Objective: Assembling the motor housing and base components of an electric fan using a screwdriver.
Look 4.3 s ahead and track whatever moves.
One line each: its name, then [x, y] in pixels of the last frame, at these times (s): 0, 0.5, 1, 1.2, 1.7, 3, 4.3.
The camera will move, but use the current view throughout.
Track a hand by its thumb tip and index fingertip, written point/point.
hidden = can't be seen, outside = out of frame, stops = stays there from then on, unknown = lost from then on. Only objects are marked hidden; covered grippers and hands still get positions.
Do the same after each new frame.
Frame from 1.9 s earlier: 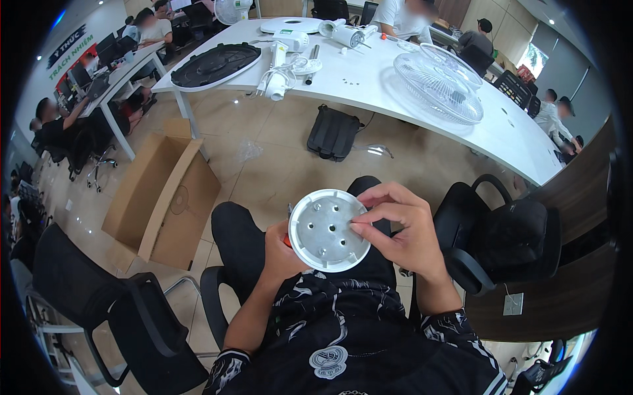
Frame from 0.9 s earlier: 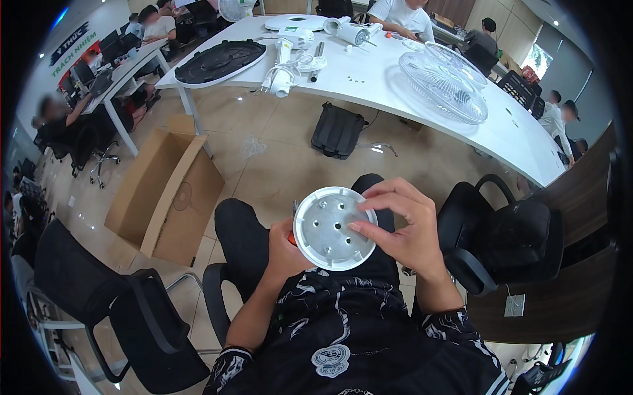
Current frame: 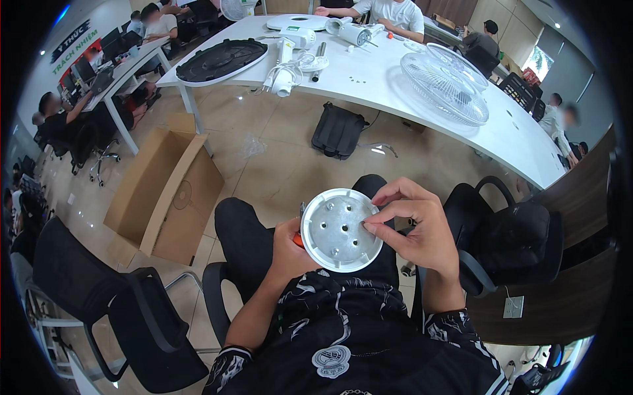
round white fan part with metal plate: [342, 230] [345, 237] [349, 242] [346, 246] [343, 254] [329, 229] [326, 235]
orange and blue screwdriver: [298, 239] [301, 240] [305, 242] [301, 241] [309, 222] [433, 160] [377, 136]
left hand: [338, 253]/[325, 224] [339, 256]/[327, 229] [340, 257]/[332, 219] [339, 259]/[330, 219] [333, 268]/[321, 207] [339, 253]/[319, 208] [344, 250]/[320, 203]
right hand: [370, 231]/[372, 222] [340, 205]/[331, 204] [322, 235]/[304, 232] [315, 239]/[307, 237] [316, 220]/[315, 216] [389, 203]/[396, 192] [351, 213]/[354, 206]

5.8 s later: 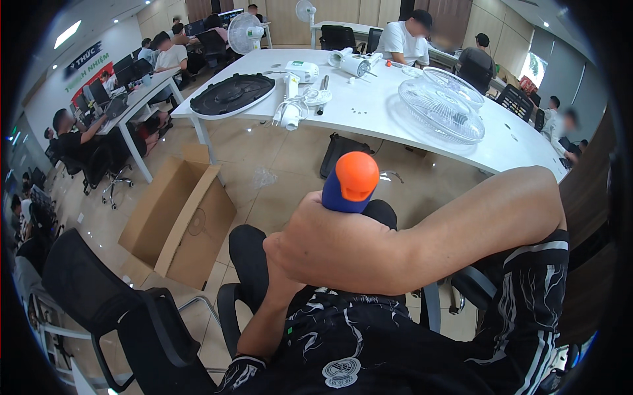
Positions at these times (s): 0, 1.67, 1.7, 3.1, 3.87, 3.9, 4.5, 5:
round white fan part with metal plate: hidden [339, 244] [338, 242] [337, 235] stops
orange and blue screwdriver: [348, 194] [347, 207] [344, 204] [339, 186] [332, 180] [329, 182] [324, 198] [309, 201]
left hand: [311, 224]/[284, 207] [348, 291]/[331, 220] [351, 287]/[330, 219] [357, 264]/[324, 214] stops
right hand: [322, 241]/[322, 242] [358, 221]/[349, 169] [361, 217]/[347, 165] [337, 177]/[327, 138] [333, 177]/[321, 138] [326, 184]/[317, 140] [325, 215]/[302, 169] [310, 229]/[287, 180]

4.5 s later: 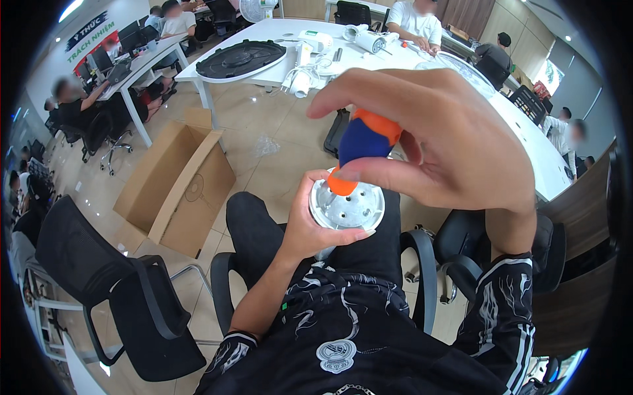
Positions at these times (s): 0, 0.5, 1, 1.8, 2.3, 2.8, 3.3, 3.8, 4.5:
orange and blue screwdriver: [357, 154] [341, 155] [466, 140] [433, 164] [426, 171] [418, 165] [425, 166] [417, 157] [419, 166]
left hand: [365, 236]/[337, 177] [363, 238]/[338, 179] [354, 240]/[328, 186] [354, 240]/[330, 184] [354, 241]/[331, 186] [359, 244]/[336, 188] [358, 244]/[335, 189] unknown
right hand: [356, 174]/[337, 119] [339, 187]/[319, 129] [493, 140]/[470, 57] [452, 181]/[441, 128] [444, 188]/[426, 131] [411, 170]/[402, 115] [431, 165]/[424, 127] [415, 145]/[412, 114] [422, 168]/[416, 125]

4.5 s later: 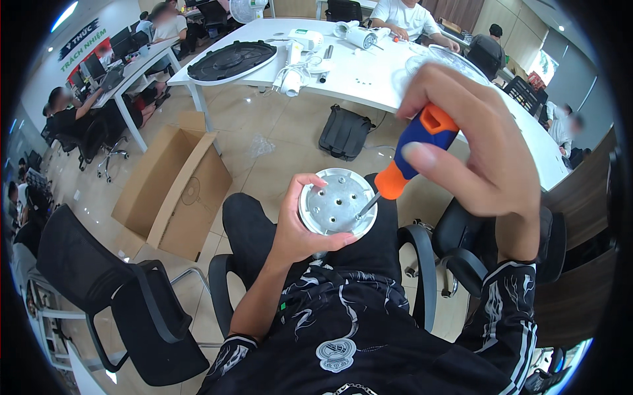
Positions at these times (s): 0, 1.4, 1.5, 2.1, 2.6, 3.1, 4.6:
orange and blue screwdriver: [408, 160] [406, 162] [410, 167] [403, 171] [404, 172] [405, 112] [375, 116]
right hand: [410, 162]/[403, 118] [399, 180]/[407, 124] [401, 189]/[410, 127] [398, 201]/[397, 132] [400, 197]/[407, 138] [413, 108]/[411, 71] [370, 101]/[364, 66]

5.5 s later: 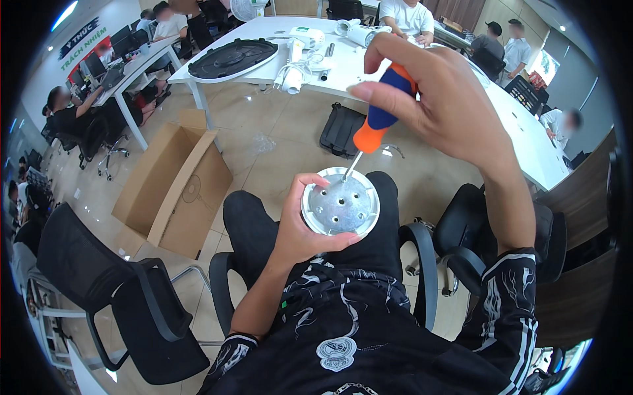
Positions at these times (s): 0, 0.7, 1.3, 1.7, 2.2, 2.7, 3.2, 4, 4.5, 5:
round white fan part with metal plate: [340, 204] [350, 213] [357, 218] [351, 215] [344, 214] [311, 194] [329, 189] [383, 190] [385, 196] [382, 195]
orange and blue screwdriver: [379, 118] [380, 122] [397, 136] [396, 131] [410, 129] [404, 174] [388, 204] [481, 155] [470, 139] [457, 122]
left hand: [352, 239]/[325, 186] [359, 247]/[336, 189] [366, 255]/[348, 195] [362, 251]/[341, 193] [354, 253]/[333, 193] [308, 220]/[291, 162] [319, 208]/[317, 155] [376, 208]/[381, 160] [378, 214]/[385, 167] [376, 214]/[380, 166]
right hand: [376, 100]/[370, 65] [362, 120]/[366, 80] [392, 154]/[389, 102] [384, 146]/[392, 94] [412, 142]/[420, 90] [419, 166]/[413, 172] [405, 190]/[398, 195] [503, 145]/[506, 134] [481, 134]/[490, 121] [464, 122]/[470, 102]

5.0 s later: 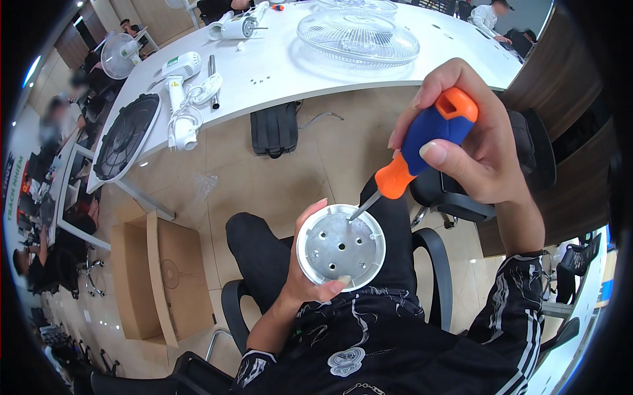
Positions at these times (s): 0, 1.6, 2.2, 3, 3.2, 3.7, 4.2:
round white fan part with metal plate: [341, 248] [333, 254] [333, 255] [324, 246] [331, 261] [320, 271] [329, 272]
orange and blue screwdriver: [412, 156] [361, 178] [356, 168] [342, 171] [323, 166] [330, 212] [343, 224]
left hand: [345, 282]/[322, 203] [341, 289]/[312, 209] [342, 289]/[313, 210] [337, 280]/[302, 206] [342, 295]/[303, 220] [340, 304]/[289, 231] [357, 302]/[295, 239]
right hand: [425, 156]/[422, 100] [371, 201]/[350, 133] [371, 181]/[339, 124] [310, 183]/[319, 132] [285, 164]/[297, 117] [305, 212]/[304, 154] [304, 192]/[323, 157]

